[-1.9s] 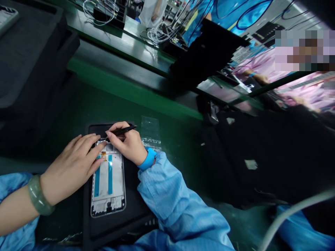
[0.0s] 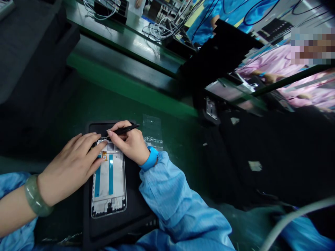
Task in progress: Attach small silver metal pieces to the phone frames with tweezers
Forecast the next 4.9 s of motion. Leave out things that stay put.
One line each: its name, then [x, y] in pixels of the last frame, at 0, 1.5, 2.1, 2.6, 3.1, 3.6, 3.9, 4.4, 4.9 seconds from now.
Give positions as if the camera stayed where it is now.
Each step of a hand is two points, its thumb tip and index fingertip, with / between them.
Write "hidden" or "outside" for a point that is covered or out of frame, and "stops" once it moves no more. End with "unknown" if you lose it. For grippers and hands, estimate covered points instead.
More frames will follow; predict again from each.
black tweezers: [123, 130] [121, 129] [121, 131] [123, 131] [125, 130] [124, 131] [114, 139] [121, 131] [134, 117]
right hand: [109, 132]/[111, 132] [107, 132]/[109, 131] [108, 134]/[109, 132] [111, 132]/[112, 132] [111, 131]/[112, 132] [111, 133]/[111, 132] [106, 137]/[105, 138] [109, 133]/[109, 132] [131, 120]/[128, 117]

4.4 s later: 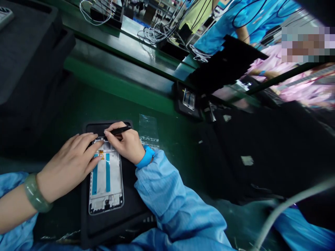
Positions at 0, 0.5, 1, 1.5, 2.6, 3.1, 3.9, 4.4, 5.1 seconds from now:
black tweezers: [118, 130] [130, 117] [162, 91] hidden hidden [161, 162] [156, 159] [158, 152] [131, 126]
black tray with phone frame: [110, 176] [111, 177] [130, 90] [88, 63] stops
black tray with phone frame: [188, 101] [188, 101] [188, 101] hidden [95, 191] [96, 181] stops
clear sheet of silver metal pieces: [151, 145] [151, 145] [151, 145] [151, 145] [151, 145] [147, 187] [140, 144] stops
small silver metal piece: hidden hidden hidden hidden hidden [137, 168] [137, 168] [128, 157] [106, 135]
left hand: [100, 157]/[102, 141] [99, 157]/[104, 143] [93, 149]/[95, 129] [94, 155]/[95, 135] [90, 142]/[88, 122] [134, 196]/[141, 177] [135, 195]/[142, 176] [126, 166]/[124, 163] [97, 161]/[96, 141]
right hand: [106, 133]/[106, 132] [127, 120]/[125, 117] [157, 94]/[158, 97] unknown

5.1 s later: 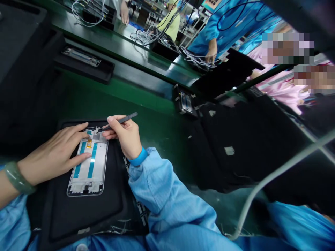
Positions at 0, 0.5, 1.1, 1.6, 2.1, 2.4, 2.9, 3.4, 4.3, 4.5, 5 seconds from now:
black tweezers: [120, 121] [109, 123] [104, 128] [103, 128] [109, 121] [107, 121] [101, 127] [100, 127] [97, 128] stops
small silver metal piece: [97, 130] [87, 135] [84, 140] [85, 139] [82, 139] stops
left hand: [89, 155]/[89, 137] [82, 159]/[81, 148] [79, 160]/[81, 150] [76, 159]/[84, 151] [78, 158]/[86, 148] [80, 160]/[86, 145] [80, 159]/[85, 145] [82, 160]/[86, 144] stops
right hand: [108, 117]/[110, 119] [95, 121]/[98, 124] [88, 128]/[92, 130] [87, 130]/[91, 130] [91, 122]/[94, 124] [91, 122]/[94, 120] [88, 128]/[88, 124] [87, 129]/[86, 128] [82, 131]/[84, 128] stops

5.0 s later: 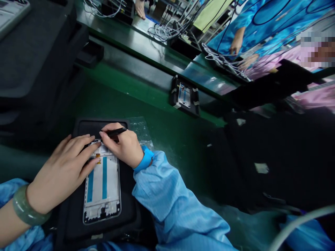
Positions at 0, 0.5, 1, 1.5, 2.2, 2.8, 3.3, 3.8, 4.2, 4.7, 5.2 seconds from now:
black tweezers: [114, 132] [113, 133] [124, 114] hidden hidden outside [173, 177] [180, 159] [176, 155] [176, 155] [182, 158]
black tray with phone frame: [102, 180] [102, 180] [101, 181] [127, 91] [121, 69] stops
taped black tray with phone frame: [184, 96] [184, 96] [184, 96] [184, 96] [179, 90] [119, 184] [115, 182] [111, 180] stops
clear sheet of silver metal pieces: [146, 143] [146, 143] [146, 143] [146, 143] [146, 143] [146, 143] [163, 178] [166, 182] stops
small silver metal piece: hidden hidden hidden hidden hidden hidden hidden [155, 159] [155, 159] [155, 159] [159, 166]
left hand: [97, 161]/[99, 145] [97, 161]/[100, 144] [97, 160]/[101, 148] [90, 153]/[92, 139] [93, 156]/[96, 143] [98, 151]/[91, 125] unknown
right hand: [101, 133]/[101, 130] [102, 134]/[102, 133] [120, 119]/[118, 114] [158, 93]/[160, 98] [179, 107]/[176, 101] [133, 224]/[126, 213] [173, 174]/[167, 163] [171, 153]/[169, 154] [168, 149]/[167, 151] [169, 148]/[167, 152] [179, 148]/[173, 154]

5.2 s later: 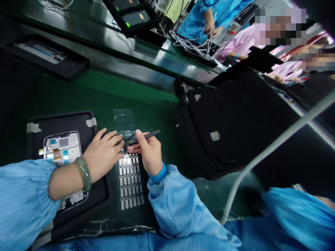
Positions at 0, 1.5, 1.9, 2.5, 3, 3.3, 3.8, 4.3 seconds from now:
black tweezers: [142, 138] [129, 131] [114, 124] [76, 117] [75, 119] stops
small silver metal piece: [123, 151] [100, 135] [89, 138] [57, 132] stops
left hand: [122, 152]/[124, 144] [99, 138]/[100, 141] [88, 138]/[89, 142] [50, 155]/[53, 142] [49, 155]/[55, 142] [49, 156]/[55, 143] [50, 156]/[56, 143] [52, 153]/[62, 140]
right hand: [136, 130]/[136, 136] [111, 128]/[111, 123] [92, 126]/[94, 120] [59, 112]/[68, 119] [57, 117]/[66, 122] [57, 119]/[67, 123] [57, 118]/[66, 123] [53, 125]/[62, 125]

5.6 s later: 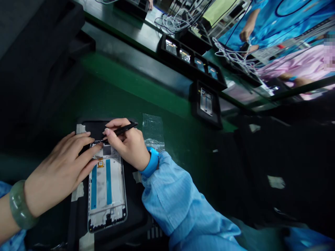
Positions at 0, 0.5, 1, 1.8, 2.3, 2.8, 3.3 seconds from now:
black tweezers: [120, 130] [118, 131] [119, 131] [120, 130] [117, 131] [129, 124] [117, 137]
left hand: [95, 162]/[102, 145] [95, 162]/[102, 146] [95, 161]/[101, 145] [98, 170]/[102, 146] stops
right hand: [105, 131]/[105, 127] [102, 133]/[104, 130] [104, 132]/[103, 127] [103, 133]/[105, 128] [102, 133]/[102, 129] [108, 127]/[110, 125] [99, 141]/[100, 137]

